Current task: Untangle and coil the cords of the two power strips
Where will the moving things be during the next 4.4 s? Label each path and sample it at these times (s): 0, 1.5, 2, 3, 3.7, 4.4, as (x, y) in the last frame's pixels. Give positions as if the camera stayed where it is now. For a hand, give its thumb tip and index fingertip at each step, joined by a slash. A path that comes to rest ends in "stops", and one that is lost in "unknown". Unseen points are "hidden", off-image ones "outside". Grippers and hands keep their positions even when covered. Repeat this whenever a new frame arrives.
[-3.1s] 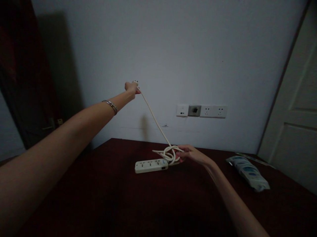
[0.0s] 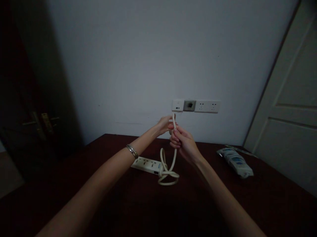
left hand: (176, 118)/(173, 120) (189, 180)/(199, 159) (190, 194)/(205, 187) (175, 193)/(191, 187) (183, 186)/(189, 181) (191, 182)/(187, 166)
right hand: (173, 129)/(172, 130) (187, 123)/(189, 118) (193, 123)/(197, 117) (218, 121)/(224, 116) (229, 122)/(235, 116) (250, 123)/(259, 115)

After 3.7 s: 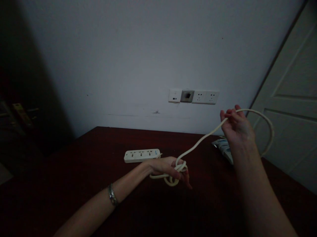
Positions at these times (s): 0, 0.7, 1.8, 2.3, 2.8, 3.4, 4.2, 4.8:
left hand: (180, 182)/(186, 175) (188, 176)/(184, 159) (175, 155)/(173, 146) (150, 154)/(164, 146) (151, 127)/(154, 135) (150, 134)/(153, 126) (153, 132)/(156, 128) (157, 140)/(159, 145)
right hand: (230, 113)/(237, 106) (252, 114)/(264, 105) (300, 124)/(313, 122) unknown

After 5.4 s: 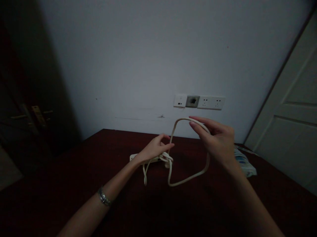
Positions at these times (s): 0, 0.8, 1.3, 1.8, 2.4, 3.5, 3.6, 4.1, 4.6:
white power strip with cord: (149, 161) (136, 158) (147, 160) (148, 159) (150, 158) (146, 158) (146, 158) (146, 160) (147, 158)
left hand: (174, 145)/(171, 142) (174, 144)/(176, 145) (170, 155)/(172, 144) (163, 133)/(163, 136) (160, 129)/(161, 129) (163, 147)/(167, 130) (163, 148)/(168, 132) (167, 162)/(176, 149) (163, 140)/(163, 126)
right hand: (193, 123)/(190, 118) (170, 133)/(173, 150) (207, 120)/(204, 117) (191, 125)/(185, 123) (167, 138)/(166, 132) (177, 137)/(175, 140) (177, 138)/(175, 141) (173, 145)/(171, 150) (176, 136)/(172, 141)

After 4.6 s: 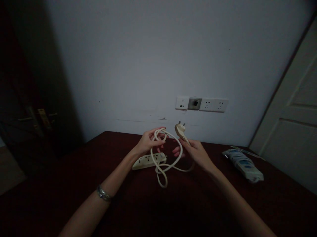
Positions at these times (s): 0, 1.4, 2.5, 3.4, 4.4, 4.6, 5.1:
white power strip with cord: (150, 161) (137, 160) (151, 163) (136, 160) (139, 161) (139, 161) (151, 162)
left hand: (166, 143)/(166, 129) (179, 174)/(185, 158) (171, 154)/(172, 141) (175, 166)/(182, 146) (181, 174)/(185, 151) (182, 169)/(185, 147) (168, 142)/(166, 153)
right hand: (178, 139)/(174, 144) (191, 142)/(194, 152) unknown

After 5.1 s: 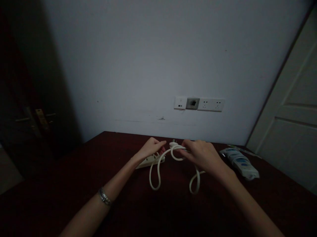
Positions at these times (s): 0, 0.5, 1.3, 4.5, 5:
left hand: (167, 141)/(165, 152) (173, 147)/(175, 151) (161, 122)/(161, 124) (84, 88)/(87, 89) unknown
right hand: (180, 149)/(185, 149) (177, 151)/(180, 152) (177, 148)/(176, 152) (188, 159)/(185, 158) (192, 158)/(190, 158)

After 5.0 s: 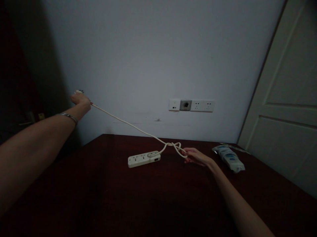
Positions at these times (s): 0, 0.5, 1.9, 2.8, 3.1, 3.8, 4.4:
right hand: (184, 155)/(183, 155) (187, 138)/(186, 138) (177, 136)/(177, 134) (182, 137)/(176, 138) (182, 147)/(174, 142) (178, 148)/(179, 148) (179, 139)/(179, 144)

